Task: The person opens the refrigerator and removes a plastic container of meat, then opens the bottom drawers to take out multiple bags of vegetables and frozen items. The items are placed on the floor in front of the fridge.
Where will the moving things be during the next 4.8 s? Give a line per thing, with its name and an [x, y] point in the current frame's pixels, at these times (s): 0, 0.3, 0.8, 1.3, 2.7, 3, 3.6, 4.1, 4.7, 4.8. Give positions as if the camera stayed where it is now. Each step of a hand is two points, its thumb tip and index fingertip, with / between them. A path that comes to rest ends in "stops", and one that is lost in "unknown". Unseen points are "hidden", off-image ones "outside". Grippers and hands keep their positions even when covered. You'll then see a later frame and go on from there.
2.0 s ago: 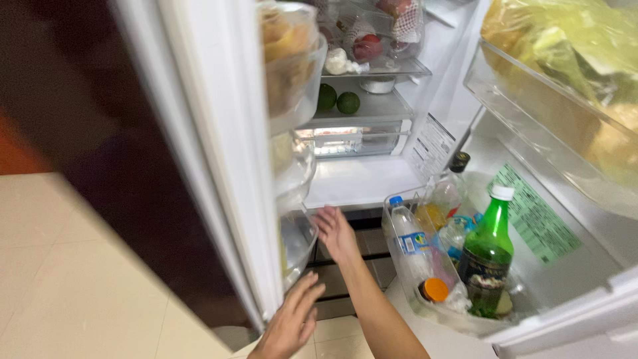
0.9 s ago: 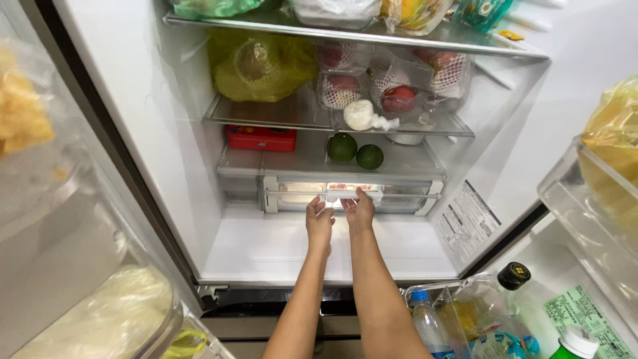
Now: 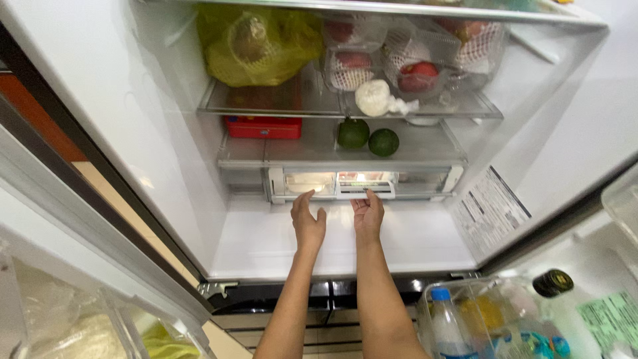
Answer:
clear chiller drawer: [364, 184] [362, 186] [365, 189] [364, 188] [369, 219] stops
clear plastic container of meat: hidden hidden hidden hidden [407, 188] [415, 179] [423, 183] [408, 180] [407, 187] [406, 182]
left hand: [321, 213]/[312, 195] [318, 217]/[309, 198] [316, 221]/[305, 201] [309, 241]/[309, 206] [382, 172]/[355, 174] [389, 164]/[361, 172] [407, 165]/[402, 170] [377, 180]/[361, 154] [409, 204]/[407, 173] [410, 199]/[408, 163]
right hand: [370, 194]/[368, 192] [368, 186]/[367, 186] [369, 192]/[370, 190] [366, 198]/[367, 195] [441, 166]/[462, 173] [448, 166]/[464, 182] [461, 153]/[465, 157] [457, 178]/[470, 161] [418, 196]/[404, 168] [419, 193]/[414, 176]

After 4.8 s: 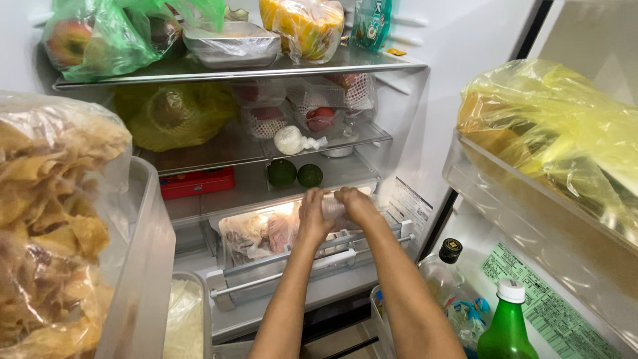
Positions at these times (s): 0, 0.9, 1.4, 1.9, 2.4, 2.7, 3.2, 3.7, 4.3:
dark brown fridge door with control panel: [85, 239] [85, 239] [85, 239] [85, 239] [85, 239] [85, 239] [85, 239] [85, 239] outside
clear chiller drawer: [309, 252] [309, 252] [311, 246] [299, 227] [314, 227] outside stops
clear plastic container of meat: [334, 207] [237, 202] [215, 201] [204, 200] [217, 208] [261, 236] outside outside outside
left hand: [340, 220]/[331, 190] [268, 221]/[262, 207] [253, 228]/[248, 216] [242, 233]/[238, 210] [256, 260]/[251, 213] [279, 302]/[293, 263] outside outside outside
right hand: [347, 215]/[340, 201] [319, 257]/[336, 227] [311, 246]/[302, 253] [297, 220]/[293, 228] [293, 230]/[295, 239] [317, 218]/[301, 205] outside unknown

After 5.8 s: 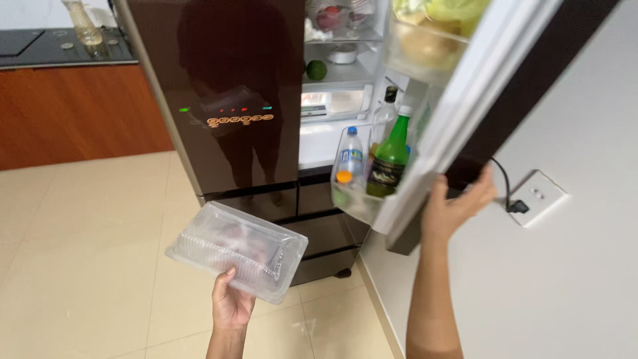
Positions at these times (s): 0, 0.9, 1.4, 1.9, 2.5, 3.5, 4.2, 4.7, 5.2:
dark brown fridge door with bottle rack: [449, 115] [381, 101] [381, 101] hidden hidden hidden hidden hidden hidden
clear plastic container of meat: [237, 249] [237, 277] [253, 293] [241, 280] [210, 276] [223, 265] [225, 273] [223, 273] [228, 284]
dark-fronted vegetable drawer: [321, 267] [321, 267] [321, 267] [281, 204] [288, 194] [324, 241] [320, 261] stops
cut pale green gourd: hidden hidden hidden hidden hidden [293, 246] [290, 253] [294, 216] [218, 265]
left hand: [232, 271]/[233, 248] [238, 300]/[236, 281] [254, 311]/[251, 297] [244, 296]/[241, 283] [222, 289]/[215, 281] [233, 280]/[227, 270] [235, 291]/[231, 276] [225, 291]/[221, 280] [231, 296]/[224, 278]
right hand: [441, 183]/[488, 166] [321, 243]/[318, 237] [293, 251]/[289, 242] [297, 225]/[295, 208] [289, 206]/[292, 199] [319, 301]/[315, 287] [314, 255]/[302, 246] [311, 220]/[312, 207] [239, 276]/[236, 252]

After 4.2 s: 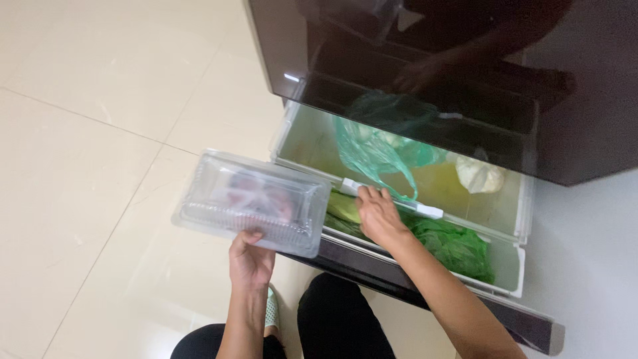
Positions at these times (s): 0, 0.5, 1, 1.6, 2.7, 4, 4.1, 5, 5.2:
clear plastic container of meat: [253, 203] [245, 210] [244, 233] [228, 215] [240, 204] [239, 204] [238, 205] [227, 202] [212, 204]
cut pale green gourd: [344, 207] [382, 183] [236, 225] [227, 191] [229, 188] [223, 196] [221, 197] [213, 192] [198, 194]
knotted green plastic bag of vegetables: [451, 247] [451, 247] [451, 247] [451, 247] [451, 247] [453, 244] [453, 243] [408, 192] [356, 198]
left hand: [257, 235]/[259, 207] [244, 231]/[245, 208] [249, 239]/[250, 208] [230, 238]/[231, 215] [232, 234]/[235, 201] [235, 235]/[230, 200] [235, 235]/[230, 201] [226, 233]/[221, 202] [216, 237]/[208, 206]
right hand: [372, 223]/[362, 202] [403, 197]/[414, 177] [267, 240]/[274, 206] [328, 186]/[321, 157] [372, 211]/[359, 209] [456, 235]/[447, 235] [463, 238]/[450, 235] [441, 180]/[442, 177] [430, 227]/[406, 211]

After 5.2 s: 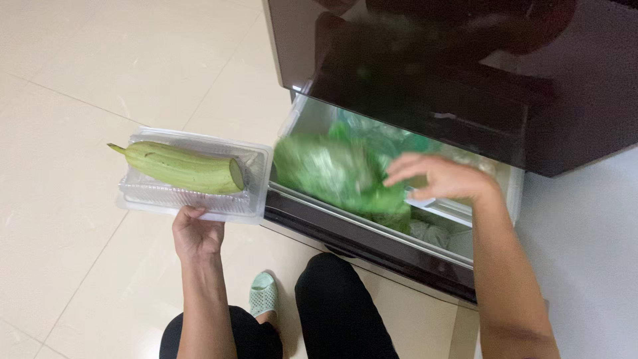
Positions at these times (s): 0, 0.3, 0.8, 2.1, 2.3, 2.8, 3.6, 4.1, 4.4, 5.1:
clear plastic container of meat: [196, 177] [198, 182] [206, 182] [133, 278] [166, 283] [177, 294] [187, 282] stops
clear sliding tray with white handle: [404, 160] [404, 160] [404, 160] [404, 160] [404, 160] [404, 160] [404, 160] [391, 153] [394, 139] [390, 142]
cut pale green gourd: [184, 168] [185, 172] [190, 171] [119, 279] [154, 281] [167, 289] [176, 286] stops
knotted green plastic bag of vegetables: [334, 175] [338, 179] [323, 169] [207, 221] [206, 228] [195, 242] stops
left hand: [201, 211]/[197, 185] [202, 215]/[196, 186] [207, 218]/[202, 189] [140, 300]/[132, 285] [164, 302]/[160, 286] [173, 306]/[173, 288] [246, 185]/[243, 163] [336, 210]/[333, 204] [334, 213]/[326, 216] [334, 206]/[332, 197]
right hand: [405, 201]/[382, 187] [356, 173]/[357, 143] [318, 141]/[310, 120] [188, 220]/[190, 205] [187, 226]/[186, 210] [178, 271]/[163, 253] [341, 211]/[337, 208] [377, 189]/[365, 187] [387, 163]/[374, 157] [309, 158]/[311, 159]

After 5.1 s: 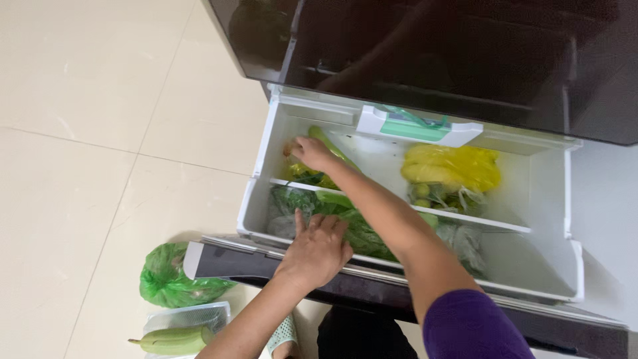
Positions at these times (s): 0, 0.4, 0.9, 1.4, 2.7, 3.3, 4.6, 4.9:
yellow plastic bag of scallions: [309, 172] [316, 170] [391, 183] [408, 210] outside outside outside outside
left hand: [347, 243]/[340, 225] [349, 247]/[338, 235] [342, 236]/[338, 220] [372, 169]/[379, 162] outside outside [151, 271]/[154, 254] [361, 307]/[379, 262]
right hand: [295, 152]/[297, 151] [296, 158]/[296, 156] [395, 169]/[396, 159] [411, 177]/[408, 167] outside outside [424, 251]/[432, 253] [422, 261]/[420, 259]

